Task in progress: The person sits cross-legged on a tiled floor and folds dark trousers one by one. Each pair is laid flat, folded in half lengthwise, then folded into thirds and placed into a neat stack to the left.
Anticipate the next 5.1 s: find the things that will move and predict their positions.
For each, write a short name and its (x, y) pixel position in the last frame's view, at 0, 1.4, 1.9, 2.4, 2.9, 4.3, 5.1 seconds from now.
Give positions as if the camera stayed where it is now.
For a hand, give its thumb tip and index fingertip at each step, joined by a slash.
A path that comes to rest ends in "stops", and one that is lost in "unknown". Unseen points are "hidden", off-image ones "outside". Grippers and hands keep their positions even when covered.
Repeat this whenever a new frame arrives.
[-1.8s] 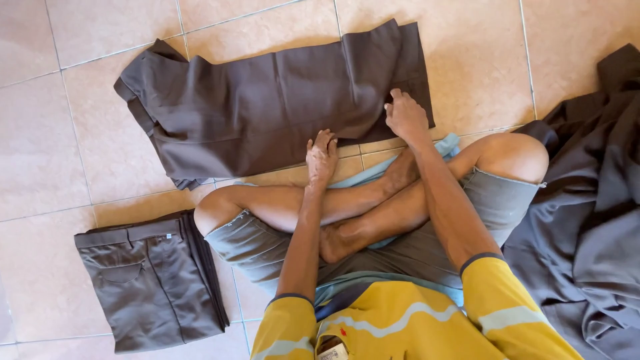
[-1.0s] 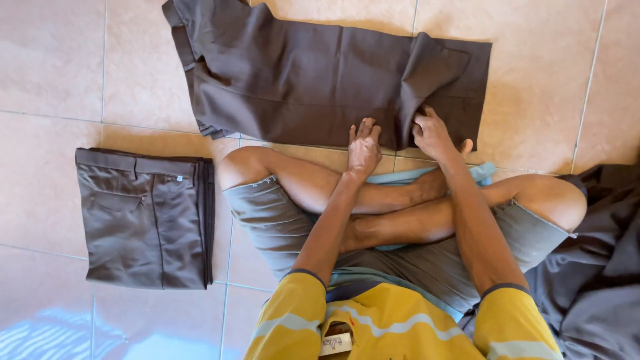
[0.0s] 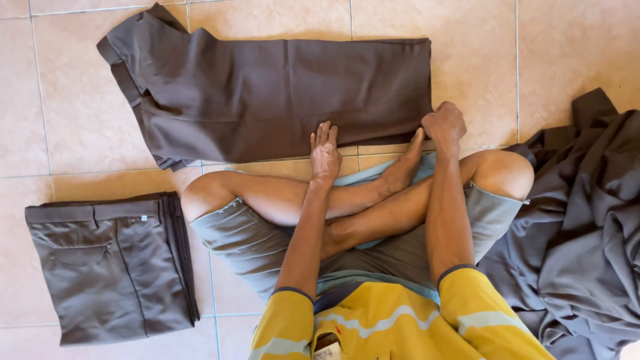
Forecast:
dark brown trousers: (270, 98) (279, 92) (223, 96) (236, 93) (314, 74) stops
left hand: (331, 148)/(336, 129) (336, 133)/(307, 114) (341, 139)/(319, 113) (351, 139)/(341, 137) (347, 140)/(340, 144) (201, 135)/(213, 149) (312, 133)/(296, 108)
right hand: (435, 116)/(436, 115) (447, 98)/(450, 95) (305, 68)/(299, 62) (347, 98)/(353, 98) (457, 81)/(472, 79) (372, 145)/(395, 96) (374, 139)/(395, 97)

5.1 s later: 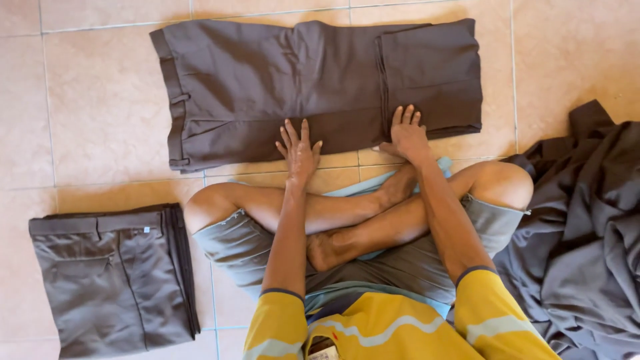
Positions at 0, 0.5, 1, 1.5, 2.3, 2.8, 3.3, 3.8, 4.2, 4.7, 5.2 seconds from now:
dark brown trousers: (320, 92) (317, 93) (319, 92) (296, 94) (268, 102) (269, 97) stops
left hand: (320, 144)/(304, 121) (308, 139)/(310, 132) (320, 140)/(317, 135) (314, 136)/(296, 130) (286, 128)/(254, 120) (378, 166)/(362, 137) stops
right hand: (381, 149)/(401, 109) (387, 136)/(385, 121) (402, 112)/(398, 105) (389, 104)/(391, 97) (389, 113)/(389, 121) (407, 87)/(398, 87) (393, 66)/(399, 62) (389, 65)/(396, 64) (407, 46)/(410, 51) (417, 48)/(415, 57) (382, 74)/(411, 87)

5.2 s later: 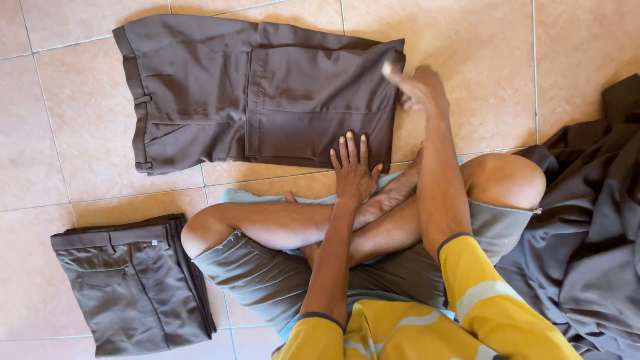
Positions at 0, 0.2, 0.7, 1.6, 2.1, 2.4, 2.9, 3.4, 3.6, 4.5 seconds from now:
dark brown trousers: (260, 95) (262, 97) (295, 89) (298, 94) (300, 90) (321, 92) (283, 103) (305, 93) (311, 97) (306, 108)
left hand: (381, 165)/(363, 137) (384, 168)/(364, 137) (311, 125)/(294, 128) (308, 127)/(295, 124) (305, 122)/(298, 114) (337, 130)/(325, 118) (335, 150)/(347, 141) (349, 156)/(359, 152) (327, 163)/(331, 164) (348, 148)/(316, 129)
right hand: (382, 68)/(418, 77) (379, 121)/(395, 105) (440, 102)/(445, 97) (426, 108)/(455, 76) (436, 98)/(447, 93) (483, 67)/(495, 72) (272, 107)/(264, 103) (380, 107)/(385, 110) (385, 113)/(393, 120) (369, 139)/(379, 139)

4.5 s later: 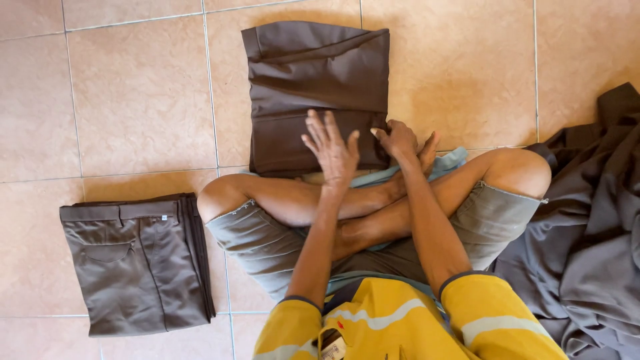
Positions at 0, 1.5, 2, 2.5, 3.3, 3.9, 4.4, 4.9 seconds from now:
dark brown trousers: (318, 98) (319, 93) (317, 88) (318, 87) (270, 68) (331, 82) (334, 69) (335, 66)
left hand: (357, 135)/(327, 113) (386, 136)/(355, 114) (384, 138)/(355, 113) (285, 110)/(275, 104) (240, 44)/(215, 29) (366, 160)/(361, 141) (295, 136)/(292, 135) (278, 119)/(269, 120)
right hand: (375, 131)/(385, 132) (376, 24)/(382, 15) (383, 114)/(394, 114) (373, 115)/(392, 116) (367, 116)/(387, 119) (384, 123)/(388, 122) (393, 101)/(401, 98) (400, 110)/(412, 103)

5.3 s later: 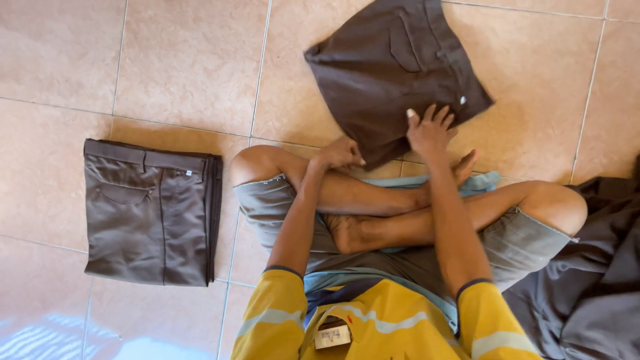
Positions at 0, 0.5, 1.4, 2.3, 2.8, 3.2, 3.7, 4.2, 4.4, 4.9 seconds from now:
dark brown trousers: (398, 80) (415, 78) (412, 77) (417, 92) (413, 95) (409, 95) (397, 91) (401, 88) (405, 88) (366, 86)
left hand: (362, 161)/(360, 163) (326, 114)/(321, 109) (328, 118)/(327, 120) (353, 114)/(344, 111) (352, 123)/(340, 134) (349, 137)/(343, 134) (329, 117)/(321, 118) (335, 116)/(327, 120) (342, 132)/(331, 128) (323, 126)/(284, 117)
right hand: (412, 111)/(434, 108) (465, 115)/(465, 118) (464, 121)/(465, 123) (472, 139)/(473, 135) (472, 135)/(478, 142) (476, 133)/(472, 138) (447, 156)/(444, 151) (459, 147)/(463, 151) (463, 148)/(475, 139) (424, 97)/(438, 81)

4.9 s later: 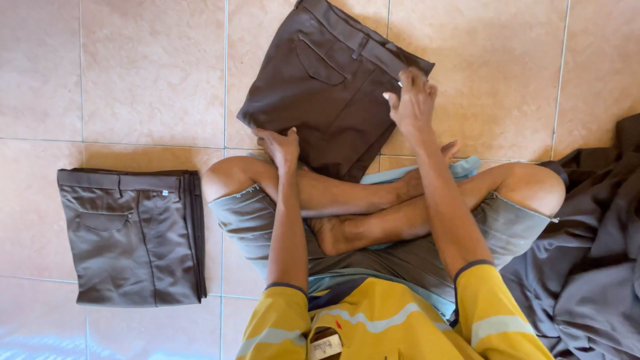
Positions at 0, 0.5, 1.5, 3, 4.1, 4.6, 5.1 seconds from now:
dark brown trousers: (330, 88) (347, 87) (360, 86) (355, 89) (56, 239) (104, 258) (108, 252)
left hand: (293, 131)/(252, 127) (321, 111)/(278, 93) (296, 132)/(285, 125) (307, 120)/(285, 119) (27, 327)/(22, 340) (160, 280)/(133, 304) (171, 274)/(143, 299)
right hand: (389, 93)/(400, 76) (406, 128)/(428, 125) (422, 103)/(438, 101) (408, 101)/(430, 97) (106, 149)/(112, 136) (149, 222)/(134, 200) (155, 208)/(133, 193)

